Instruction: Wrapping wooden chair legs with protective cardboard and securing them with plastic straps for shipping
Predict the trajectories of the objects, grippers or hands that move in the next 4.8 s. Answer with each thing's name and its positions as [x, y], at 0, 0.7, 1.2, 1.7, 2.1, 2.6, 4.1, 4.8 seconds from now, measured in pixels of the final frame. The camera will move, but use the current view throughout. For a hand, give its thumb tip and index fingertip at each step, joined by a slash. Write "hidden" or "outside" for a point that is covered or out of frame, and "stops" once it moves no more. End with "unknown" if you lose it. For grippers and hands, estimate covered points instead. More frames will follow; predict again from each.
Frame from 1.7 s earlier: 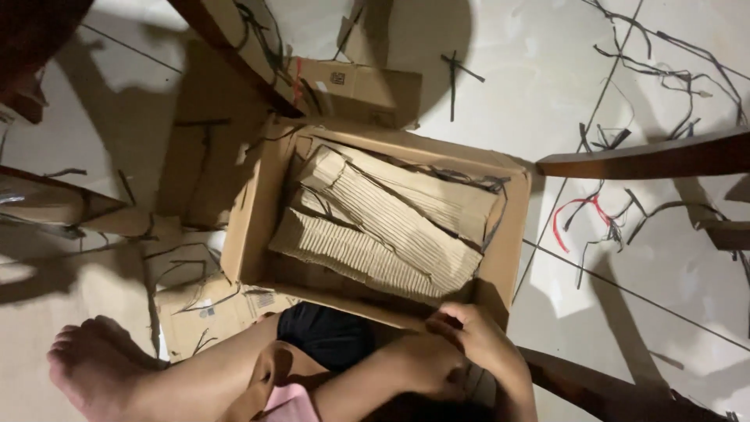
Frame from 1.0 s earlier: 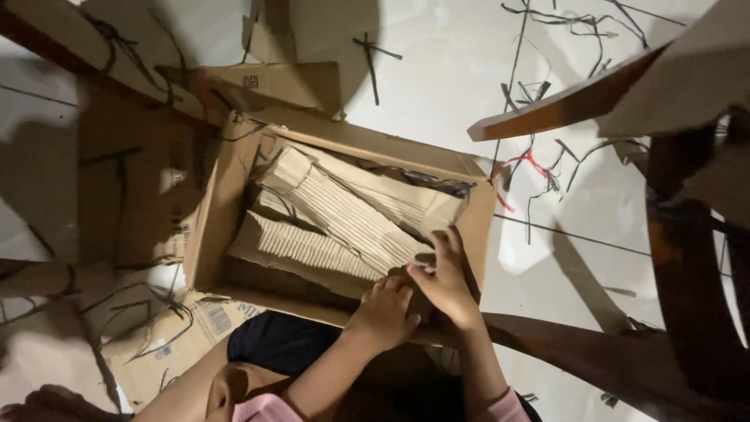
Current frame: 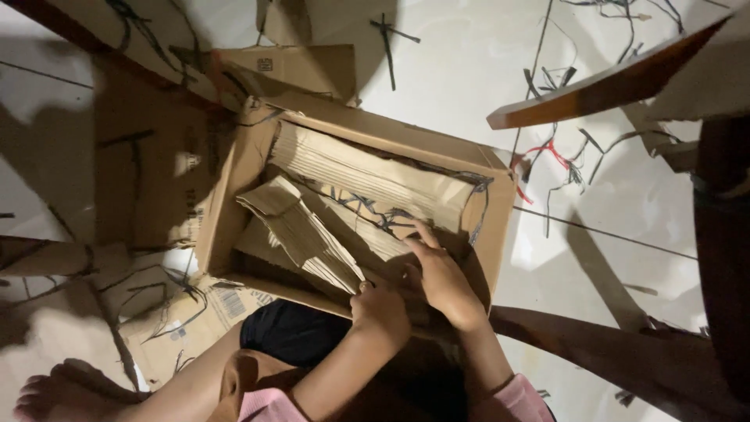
open cardboard box: [357, 220] [357, 220] [357, 220] [357, 220] [357, 220] [341, 194] stops
creased corrugated cardboard strip: [314, 240] [323, 242] [323, 245] [321, 241] [324, 238] [314, 226] [396, 215] [516, 405]
long corrugated cardboard strip: [373, 178] [368, 188] [337, 210] [334, 210] [339, 209] [321, 191] [339, 164] [339, 164]
black plastic strap: [369, 209] [369, 209] [369, 209] [369, 209] [419, 220] [474, 235] [511, 266] outside
left hand: [398, 306]/[384, 293] [404, 320]/[386, 300] [416, 286]/[410, 282] [408, 309]/[392, 276] [402, 315]/[405, 269] [388, 285]/[394, 236] [454, 295]/[443, 270] outside
right hand: [405, 263]/[400, 244] [444, 243]/[460, 210] [448, 286]/[442, 282] [446, 273]/[424, 219] [438, 248]/[431, 244] [485, 243]/[463, 254] [500, 265]/[506, 260] outside

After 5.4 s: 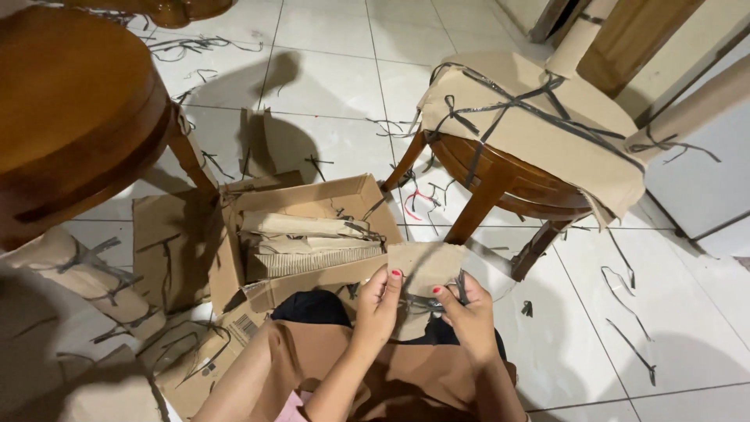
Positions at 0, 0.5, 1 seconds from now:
creased corrugated cardboard strip: [424, 272] [427, 296] [429, 312]
black plastic strap: [445, 299] [452, 320] [450, 335]
left hand: [397, 275]/[407, 281] [415, 295]/[410, 285] [380, 289]/[392, 283]
right hand: [439, 290]/[444, 293] [443, 312]/[448, 311] [441, 332]/[447, 319]

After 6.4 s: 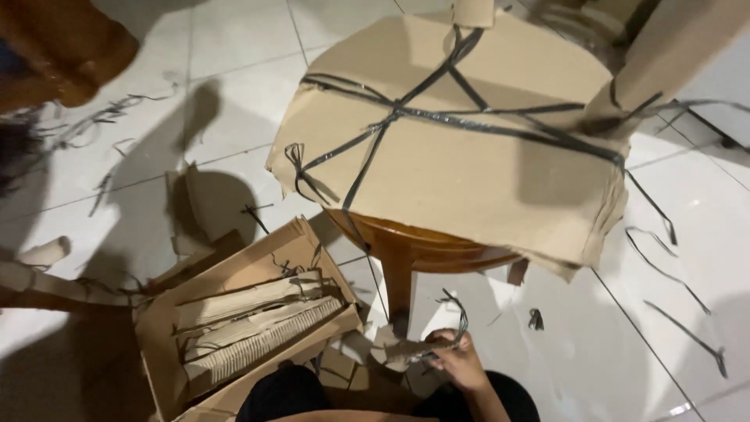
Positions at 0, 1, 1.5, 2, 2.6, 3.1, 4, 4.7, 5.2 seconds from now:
creased corrugated cardboard strip: [398, 352] [384, 299] [385, 299] [391, 303] [372, 293] [374, 301] [362, 307] [364, 302] [363, 296]
black plastic strap: [451, 328] [409, 314] [426, 308] [421, 319] [424, 300] [398, 301] [392, 291] [377, 284] [375, 281]
left hand: [234, 414]/[238, 399] [365, 293]/[357, 269] [367, 284]/[353, 284] [368, 287]/[356, 294] [368, 290]/[350, 293] [365, 291]/[351, 293] [357, 277]/[359, 273] [373, 271]/[371, 268] [347, 281]/[349, 268]
right hand: [434, 349]/[431, 341] [411, 304]/[411, 306] [420, 308]/[428, 317] [427, 311]/[423, 315] [421, 328]/[417, 303] [402, 290]/[409, 293] [378, 292]/[389, 301] [380, 292]/[398, 266] [390, 286]/[410, 288]

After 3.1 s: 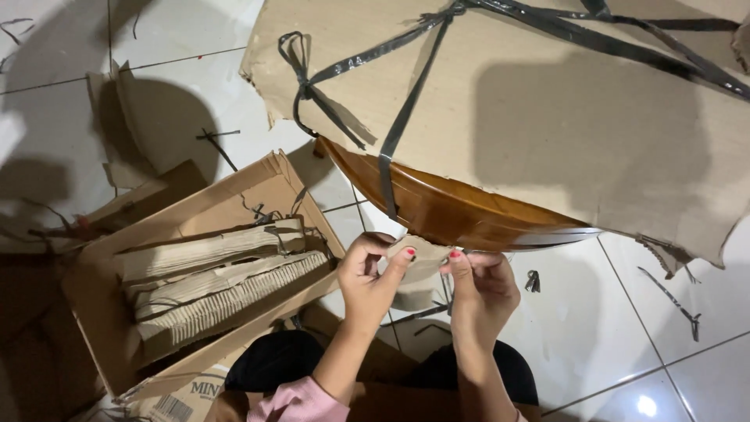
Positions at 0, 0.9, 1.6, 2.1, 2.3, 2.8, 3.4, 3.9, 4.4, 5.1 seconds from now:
creased corrugated cardboard strip: [420, 270] [405, 276] [401, 266] [405, 262] [409, 263] [420, 245] stops
black plastic strap: [450, 272] [445, 260] [417, 247] [420, 245] [422, 251] [435, 263] [447, 267] [450, 273] [455, 272] [436, 269]
left hand: [408, 256]/[391, 258] [399, 239]/[398, 233] [410, 230]/[407, 225] [389, 244]/[394, 228] [385, 260]/[391, 251] [416, 276]/[420, 273] [431, 269]/[438, 269] [439, 270]/[438, 272] [438, 273]/[443, 271] [421, 263]/[431, 268]
right hand: [456, 259]/[465, 264] [427, 260]/[441, 271] [429, 259]/[446, 228] [433, 250]/[460, 255] [431, 248]/[457, 253] [448, 257]/[462, 256] [423, 312]/[421, 308] [432, 324]/[425, 318] [438, 262]/[456, 261] [432, 276]/[448, 267]

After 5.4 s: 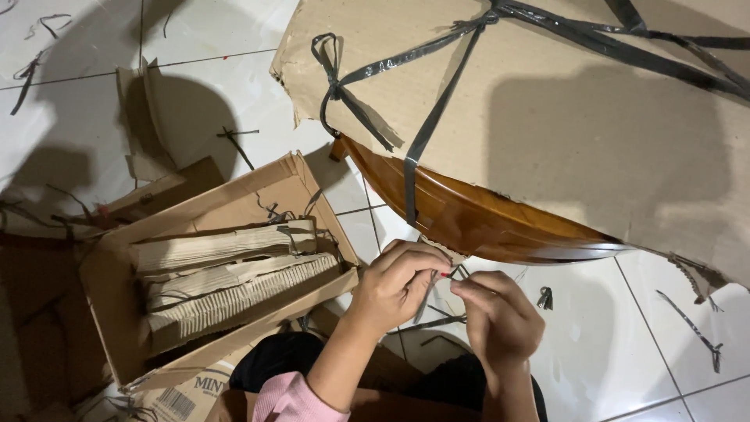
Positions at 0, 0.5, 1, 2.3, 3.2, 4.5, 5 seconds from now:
creased corrugated cardboard strip: [441, 251] [451, 259] [433, 232] stops
black plastic strap: [455, 272] [448, 266] [443, 261] [440, 244] [460, 237] [458, 257] [467, 255]
left hand: [437, 269]/[444, 266] [438, 261]/[435, 244] [439, 280]/[441, 272] [411, 255]/[411, 260] [452, 248]/[458, 238] [446, 263]/[451, 249] [454, 260]/[451, 250]
right hand: [455, 283]/[457, 286] [462, 281]/[449, 270] [458, 285]/[448, 278] [488, 231]/[480, 235] [485, 242]/[491, 237] [457, 283]/[459, 276] [482, 270]/[488, 265]

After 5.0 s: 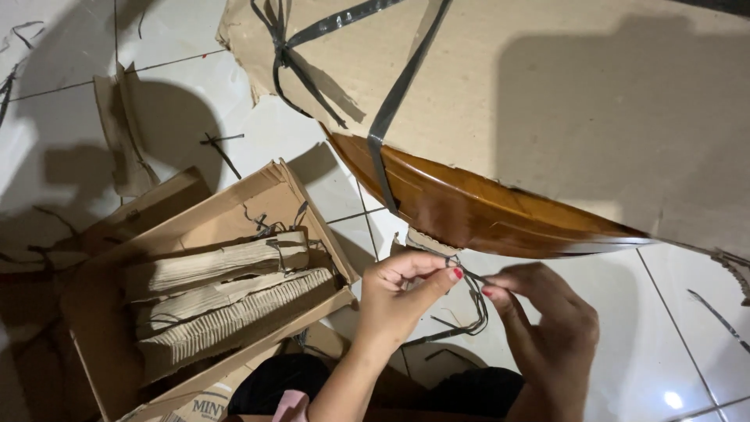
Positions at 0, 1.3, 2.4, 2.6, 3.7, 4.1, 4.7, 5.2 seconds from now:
black plastic strap: [466, 273] [460, 257] [446, 259] [448, 260] [439, 255] [447, 236] stops
black plastic strap: [443, 334] [443, 334] [443, 334] [443, 334] [443, 334] [444, 328] [410, 339] [438, 275]
left hand: [453, 278]/[450, 267] [444, 283]/[450, 264] [444, 280]/[449, 260] [441, 283]/[448, 261] [410, 279]/[423, 252] [411, 365]/[412, 348] [398, 344]/[399, 332] [384, 304]/[389, 313]
right hand: [484, 291]/[491, 285] [463, 272]/[461, 258] [455, 284]/[460, 264] [456, 276]/[464, 261] [481, 243]/[482, 249] [463, 321]/[467, 310] [424, 341]/[430, 337] [498, 267]/[498, 262]

